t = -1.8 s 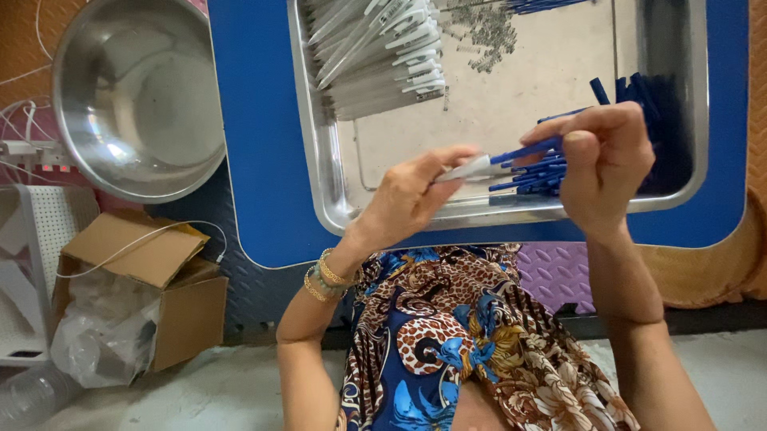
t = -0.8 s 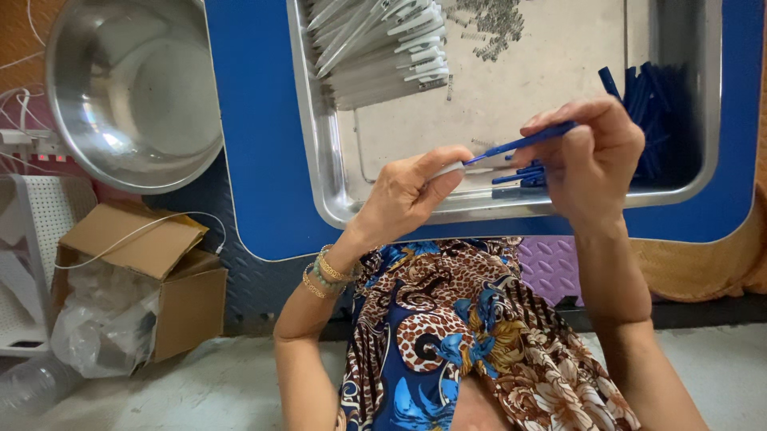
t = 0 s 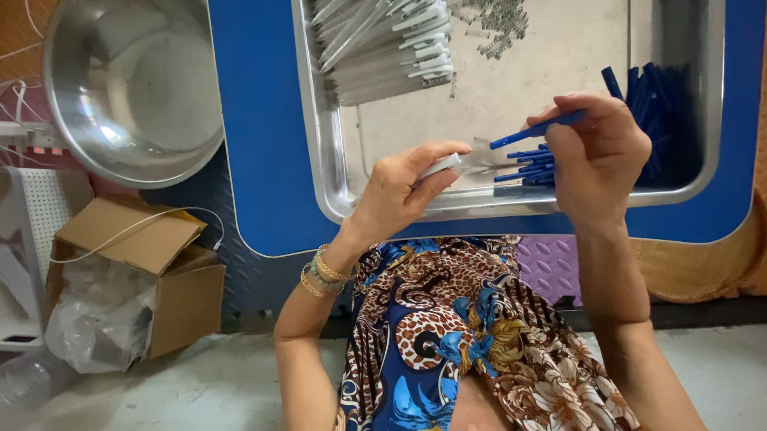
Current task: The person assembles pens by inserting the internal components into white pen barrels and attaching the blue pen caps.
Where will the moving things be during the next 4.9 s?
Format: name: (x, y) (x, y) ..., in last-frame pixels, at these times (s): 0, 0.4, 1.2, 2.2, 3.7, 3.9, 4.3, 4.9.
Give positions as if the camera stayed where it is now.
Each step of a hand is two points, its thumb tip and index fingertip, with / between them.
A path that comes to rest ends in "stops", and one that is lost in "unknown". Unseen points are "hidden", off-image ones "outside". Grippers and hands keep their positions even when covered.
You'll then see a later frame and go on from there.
white pen barrel: (434, 169) (436, 172) (432, 171) (432, 169) (460, 140) (462, 144) (459, 141) (467, 138)
blue pen cap tube: (537, 129) (505, 146) (498, 149) (501, 150) (559, 90) (560, 97) (541, 101) (522, 110)
left hand: (456, 177)/(466, 152) (457, 181)/(469, 151) (460, 179)/(465, 152) (462, 177)/(462, 155) (479, 155)/(485, 124) (482, 157)/(488, 125) (479, 154)/(484, 124) (469, 153)/(486, 126)
right hand: (552, 123)/(557, 101) (518, 143)/(524, 123) (499, 149)/(504, 129) (494, 154)/(517, 135) (564, 76)/(584, 57) (558, 83)/(583, 73) (546, 106)/(564, 87) (532, 104)/(528, 101)

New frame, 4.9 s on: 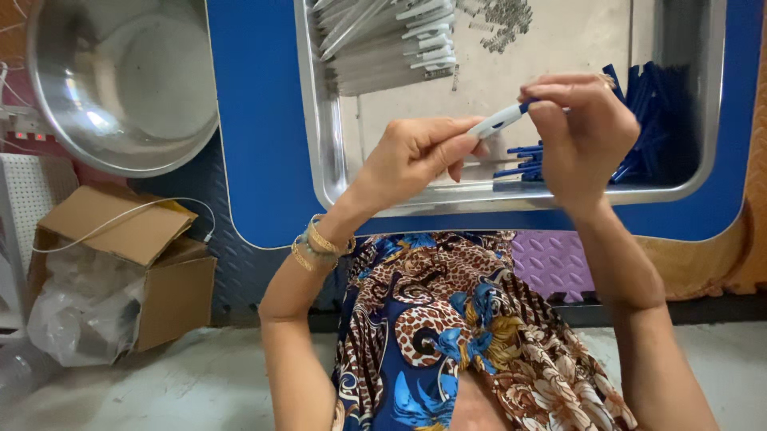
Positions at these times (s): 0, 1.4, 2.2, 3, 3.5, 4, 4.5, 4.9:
white pen barrel: (472, 132) (468, 129) (160, 54) (176, 50) stops
blue pen cap tube: (529, 104) (526, 104) (164, 19) hidden hidden hidden hidden hidden
thin blue ink refill: hidden hidden hidden hidden (584, 66) (509, 151) (501, 157) (499, 158)
small metal spring: hidden hidden hidden hidden hidden (461, 90) (470, 112) (470, 118)
left hand: (474, 148)/(491, 120) (471, 147)/(490, 124) (163, 57)/(163, 54) (352, 105)/(366, 86) (438, 87)/(449, 99) (458, 95)/(463, 81) (469, 109)/(467, 100) (471, 118)/(467, 110)
right hand: (540, 99)/(535, 95) (543, 106)/(542, 99) (599, 95)/(602, 86) unknown

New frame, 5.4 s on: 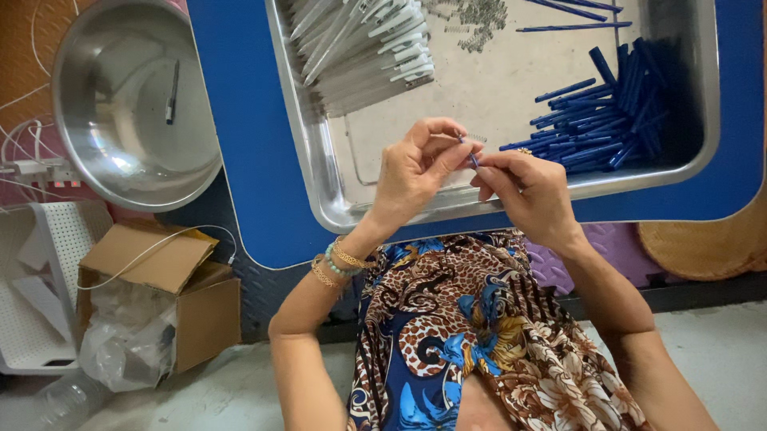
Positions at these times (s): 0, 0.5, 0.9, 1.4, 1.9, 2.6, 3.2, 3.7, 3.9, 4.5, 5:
thin blue ink refill: (477, 165) (579, 142) (555, 148) (515, 175) (512, 189) hidden hidden hidden hidden hidden hidden
small metal spring: (464, 142) (586, 109) (548, 120) (486, 171) (479, 189) hidden hidden hidden hidden hidden hidden
white pen barrel: hidden hidden (377, 108) (418, 168) (407, 189) (478, 251) (441, 205) (425, 196) (427, 199) stops
blue pen cap tube: hidden hidden hidden hidden hidden hidden (516, 146) (513, 151) (496, 164) (495, 158) (491, 152)
left hand: (470, 148)/(465, 132) (462, 93)/(471, 79) (387, 87)/(394, 96) (425, 167)/(433, 152) (410, 182)/(441, 174) (483, 260)/(496, 231) (450, 219)/(448, 171) (434, 204)/(444, 171) stops
right hand: (482, 167)/(474, 166) (583, 145)/(576, 144) (556, 151)/(553, 148) (521, 181)/(521, 173) (542, 184)/(523, 187) (625, 175)/(594, 157) (533, 141)/(519, 135) (515, 154)/(495, 139) (502, 171)/(486, 155) (500, 173)/(485, 155) (506, 140)/(501, 129)

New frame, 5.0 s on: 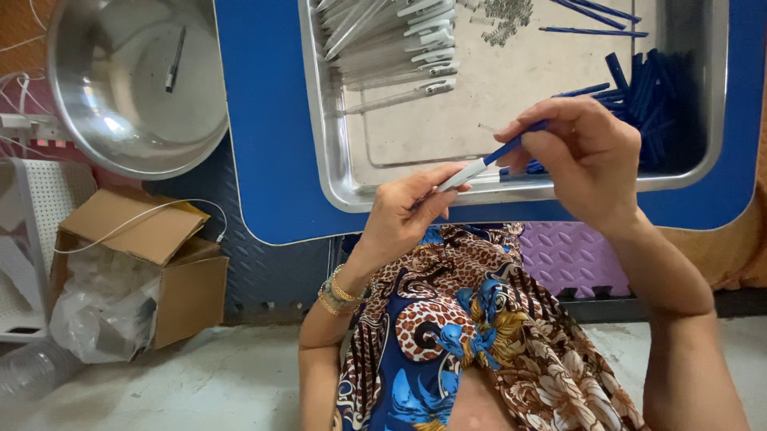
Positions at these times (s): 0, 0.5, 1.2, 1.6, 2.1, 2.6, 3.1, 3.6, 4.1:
blue pen cap tube: (514, 142) (515, 150) (518, 155) (501, 161) (505, 164) (509, 161) (513, 158) (518, 155) (494, 173)
left hand: (451, 196)/(463, 165) (454, 202)/(465, 169) (458, 204)/(469, 172) (462, 201)/(466, 168) (468, 210)/(472, 169) (464, 206)/(474, 166) (462, 203)/(465, 166) (469, 205)/(478, 163) (440, 200)/(473, 190)
right hand: (530, 132)/(527, 120) (515, 149)/(541, 132) (496, 161)/(529, 139) (496, 161)/(501, 148) (504, 165)/(499, 156) (506, 159)/(516, 163) (506, 171)/(524, 163) (519, 168)/(521, 143) (548, 173)/(538, 132)

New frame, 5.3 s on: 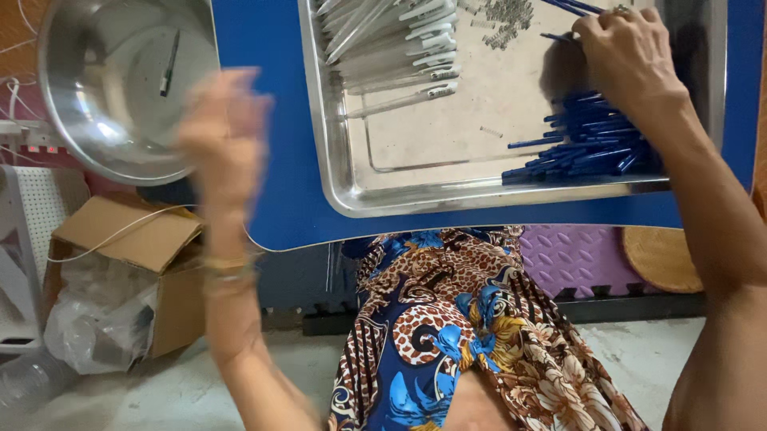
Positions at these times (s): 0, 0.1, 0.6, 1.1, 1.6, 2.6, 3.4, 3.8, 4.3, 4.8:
white pen barrel: (186, 93) (169, 86) stops
thin blue ink refill: (581, 41) (581, 44) (560, 120) (528, 146) (517, 162) (529, 145) (516, 120) hidden hidden hidden
small metal spring: (493, 133) (493, 133) (489, 130) (490, 145) (497, 144) (512, 142) hidden hidden hidden hidden
white pen barrel: (403, 102) (403, 102) (403, 102) (403, 102) (403, 102) (410, 109) (466, 130) (484, 154) (460, 141) (445, 139)
left hand: (264, 92)/(253, 69) (374, 113)/(394, 90) (481, 130)/(479, 136) (481, 149)/(490, 138) (491, 165)/(494, 133) (410, 120)/(423, 100) (450, 136)/(476, 109) (471, 174)/(494, 135) (459, 160)/(463, 130) (448, 143)/(453, 104)
right hand: (592, 44)/(582, 23) (590, 51)/(585, 38) (576, 129)/(554, 114) (553, 148)/(531, 138) (515, 173)/(496, 170) (545, 150)/(523, 143) (577, 122)/(532, 111) (541, 134)/(518, 142) (615, 26)/(621, 13) (624, 74)/(630, 59)

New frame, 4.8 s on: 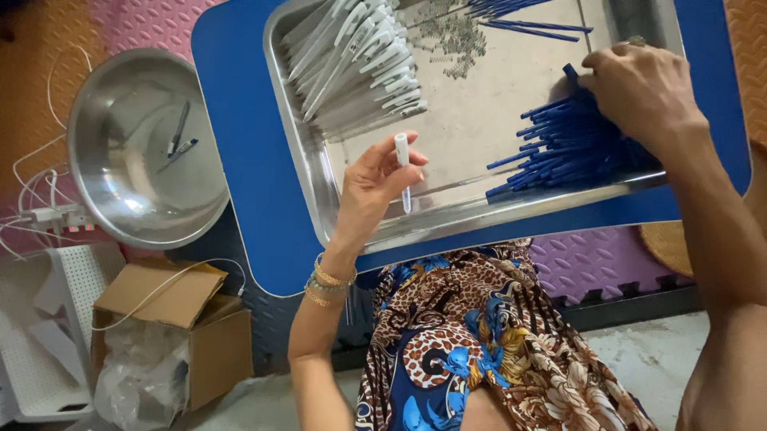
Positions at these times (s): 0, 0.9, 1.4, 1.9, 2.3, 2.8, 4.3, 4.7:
white pen barrel: (404, 171) (431, 159) (435, 162) (433, 161) (423, 157) (430, 169) (441, 182) (447, 184)
blue pen cap tube: (576, 79) (480, 139) (489, 127) (473, 145) (470, 146) (503, 122) (490, 155) (485, 164)
left hand: (417, 170)/(414, 136) (442, 171)/(444, 133) (447, 173)/(447, 132) (458, 171)/(457, 151) (449, 163)/(446, 150) (452, 179)/(455, 145) (444, 187)/(457, 159) (449, 194)/(462, 169)
right hand: (582, 77)/(586, 62) (477, 155)/(468, 110) (497, 114)/(485, 99) (482, 139)/(478, 128) (480, 140)/(473, 133) (529, 107)/(519, 101) (498, 146)/(491, 133) (487, 163)/(484, 147)

